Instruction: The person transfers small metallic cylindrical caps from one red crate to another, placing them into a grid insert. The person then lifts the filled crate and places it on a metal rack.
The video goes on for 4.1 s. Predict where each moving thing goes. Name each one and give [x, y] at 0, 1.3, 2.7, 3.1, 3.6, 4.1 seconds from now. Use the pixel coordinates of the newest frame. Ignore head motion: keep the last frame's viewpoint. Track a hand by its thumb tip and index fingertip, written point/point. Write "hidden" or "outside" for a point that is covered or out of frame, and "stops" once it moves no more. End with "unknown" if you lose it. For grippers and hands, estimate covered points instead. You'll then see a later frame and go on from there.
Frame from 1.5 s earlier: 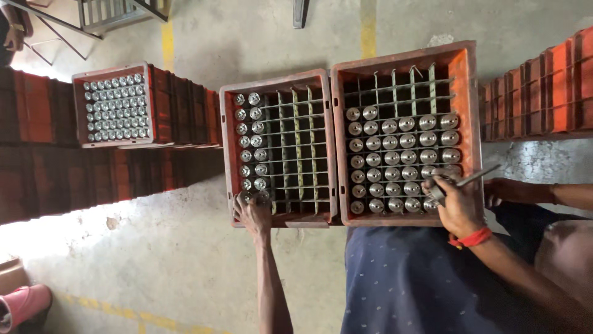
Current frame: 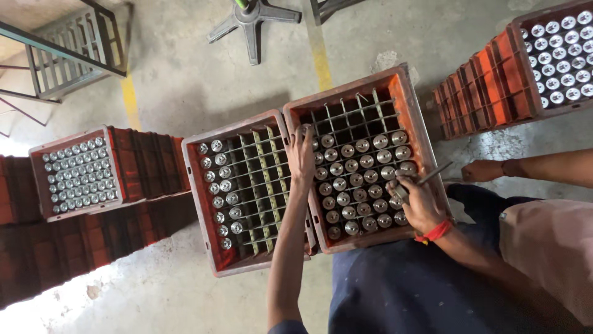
metal gauge tool with rod handle: [412, 186] [386, 193] [411, 189] [395, 195] [392, 199] [416, 181]
cylindrical metal cap: [226, 243] [368, 219] [304, 115] stops
cylindrical metal cap: [236, 227] [236, 227] [239, 223] [299, 210] [378, 221] [319, 126]
left hand: [307, 142]/[310, 126] [377, 223]/[370, 210] [246, 225]/[235, 221] [321, 207]/[320, 212] [389, 232]/[380, 218] [317, 136]/[322, 118]
right hand: [397, 195]/[393, 181] [369, 189]/[367, 187] [399, 185]/[396, 183] [380, 194]/[377, 191] [375, 199]/[371, 195] [404, 175]/[403, 171]

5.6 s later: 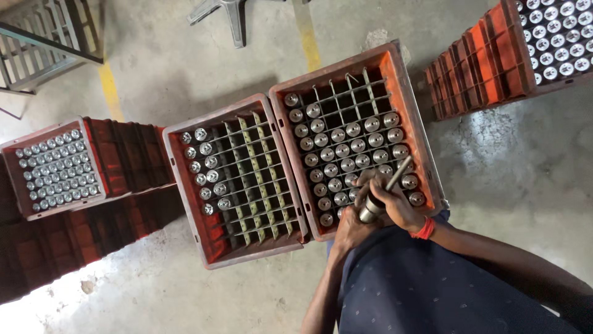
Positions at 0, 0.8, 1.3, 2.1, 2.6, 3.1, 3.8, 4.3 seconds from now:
metal gauge tool with rod handle: [385, 188] [411, 173] [415, 174] [378, 195] [415, 165] [437, 186] [414, 192] [376, 178]
cylindrical metal cap: [369, 212] [307, 94] stops
cylindrical metal cap: [223, 204] [223, 204] [225, 201] [352, 221] [330, 168] [334, 119] stops
cylindrical metal cap: [208, 209] [208, 209] [208, 209] [208, 209] [208, 209] [208, 209] [204, 215] [341, 208]
left hand: [381, 221]/[375, 214] [314, 130]/[316, 117] [238, 199]/[221, 195] [365, 226]/[358, 213] [345, 181]/[331, 157] [300, 170]/[293, 164] [216, 214]/[198, 211] [355, 208]/[345, 206]
right hand: [373, 181]/[361, 185] [400, 175]/[399, 162] [408, 163]/[404, 164] [363, 187]/[359, 189] [409, 156]/[401, 156] [429, 175]/[420, 179] [407, 179]/[398, 180] [359, 176]/[355, 174]

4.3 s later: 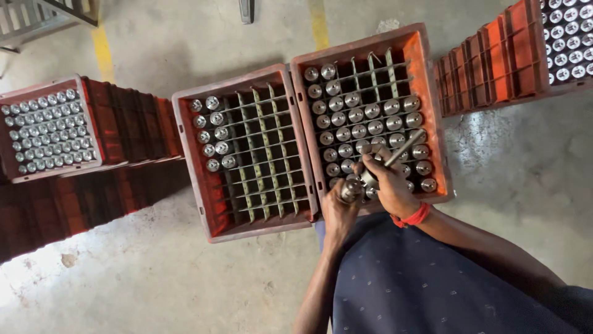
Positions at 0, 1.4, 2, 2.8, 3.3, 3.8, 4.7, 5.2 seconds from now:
metal gauge tool with rod handle: [385, 163] [457, 167] [402, 180] [398, 168] [426, 173] [447, 181] [375, 190] [401, 192]
cylindrical metal cap: [350, 189] [349, 83] stops
cylindrical metal cap: [228, 161] [228, 161] [218, 184] [383, 190] [332, 79] [346, 67] stops
cylindrical metal cap: [213, 165] [213, 165] [213, 165] [213, 165] [213, 165] [213, 165] [309, 195] [376, 206]
left hand: [360, 193]/[350, 189] [310, 127]/[308, 120] [229, 179]/[215, 179] [388, 199]/[377, 181] [327, 91]/[320, 70] [230, 166]/[216, 158] [325, 194]/[317, 195] [378, 212]/[372, 197]
right hand: [368, 160]/[364, 158] [454, 151]/[443, 153] [393, 167]/[387, 173] [387, 160]/[379, 161] [433, 156]/[421, 157] [446, 165]/[429, 168] [358, 206]/[355, 183] [394, 213]/[385, 184]

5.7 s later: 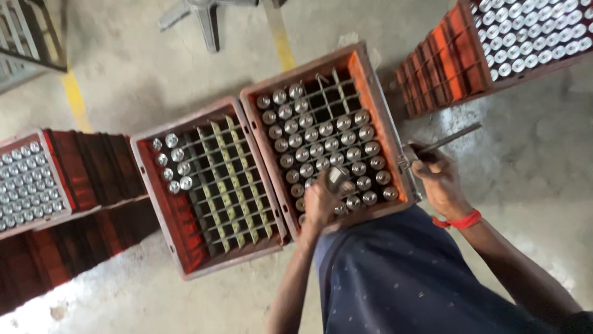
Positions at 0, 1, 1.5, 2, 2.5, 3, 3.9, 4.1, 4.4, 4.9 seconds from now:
metal gauge tool with rod handle: [426, 151] [399, 186] [363, 195] [367, 210] [419, 157] [424, 177] [341, 198] [349, 207] [368, 201] [415, 169]
cylindrical metal cap: [337, 178] [321, 114] stops
cylindrical metal cap: [185, 183] [192, 180] [237, 218] [346, 226] [333, 114] [337, 107] stops
cylindrical metal cap: [173, 186] [173, 186] [173, 186] [173, 186] [173, 186] [173, 186] [292, 221] [328, 230] [351, 223] [354, 102]
left hand: [347, 183]/[330, 168] [210, 178]/[190, 172] [253, 207]/[252, 204] [364, 229]/[354, 215] [336, 123]/[331, 104] [238, 172]/[229, 164] [308, 219]/[303, 216] [343, 232]/[334, 222] [363, 231]/[355, 214] [343, 119]/[347, 103]
right hand: [411, 167]/[409, 153] [389, 201]/[387, 186] [354, 212]/[350, 198] [364, 230]/[353, 203] [408, 173]/[407, 165] [409, 188]/[407, 187] [338, 220]/[331, 198] [345, 230]/[338, 204] [369, 220]/[359, 198] [404, 182]/[401, 169]

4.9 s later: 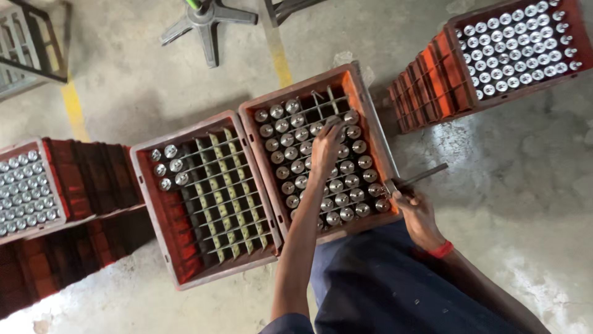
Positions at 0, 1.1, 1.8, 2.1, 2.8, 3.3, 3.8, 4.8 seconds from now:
metal gauge tool with rod handle: [408, 183] [349, 207] [372, 209] [383, 189] [416, 193] [387, 200] [337, 201] [407, 187]
cylindrical metal cap: [181, 178] [277, 219] [353, 224] [361, 210] [313, 114] stops
cylindrical metal cap: [165, 184] [165, 184] [165, 184] [165, 184] [165, 184] [160, 191] [296, 223] [303, 104]
left hand: [338, 134]/[342, 119] [294, 214]/[289, 215] [358, 229]/[351, 214] [362, 218]/[351, 200] [248, 164]/[237, 159] [180, 187]/[165, 185] [310, 222]/[306, 220] [299, 121]/[300, 100]
right hand: [397, 196]/[394, 182] [344, 227]/[339, 208] [367, 229]/[361, 205] [382, 204]/[375, 186] [403, 204]/[399, 192] [375, 214]/[374, 207] [330, 223]/[327, 205] [394, 199]/[393, 188]

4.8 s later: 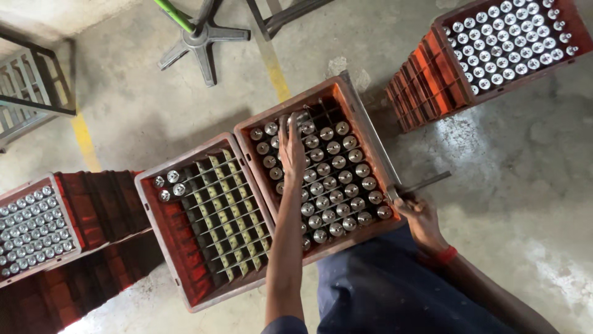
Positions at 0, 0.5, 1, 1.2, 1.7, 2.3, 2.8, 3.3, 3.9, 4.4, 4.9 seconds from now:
metal gauge tool with rod handle: [410, 189] [409, 204] [371, 210] [344, 207] [370, 208] [409, 190] [404, 207] [354, 207] [362, 210] [414, 176] [412, 201]
cylindrical metal cap: [179, 189] [183, 188] [214, 236] [294, 229] [354, 230] [321, 120] stops
cylindrical metal cap: [164, 195] [164, 195] [164, 195] [164, 195] [164, 195] [164, 195] [170, 192] [245, 222] [349, 231] [311, 113] [319, 105]
left hand: [297, 134]/[295, 113] [201, 185]/[176, 182] [231, 223]/[230, 215] [314, 223]/[310, 225] [364, 237]/[353, 221] [304, 148]/[303, 134] [185, 191]/[168, 187] [266, 212]/[260, 215] [362, 240]/[357, 225] [312, 125]/[305, 108] [205, 177]/[184, 175]
right hand: [399, 202]/[397, 191] [396, 217]/[395, 202] [362, 227]/[358, 214] [341, 229]/[336, 210] [371, 224]/[361, 206] [402, 203]/[399, 191] [393, 219]/[390, 212] [349, 229]/[344, 213] [364, 227]/[354, 209] [403, 189]/[402, 178] [401, 216]/[396, 211]

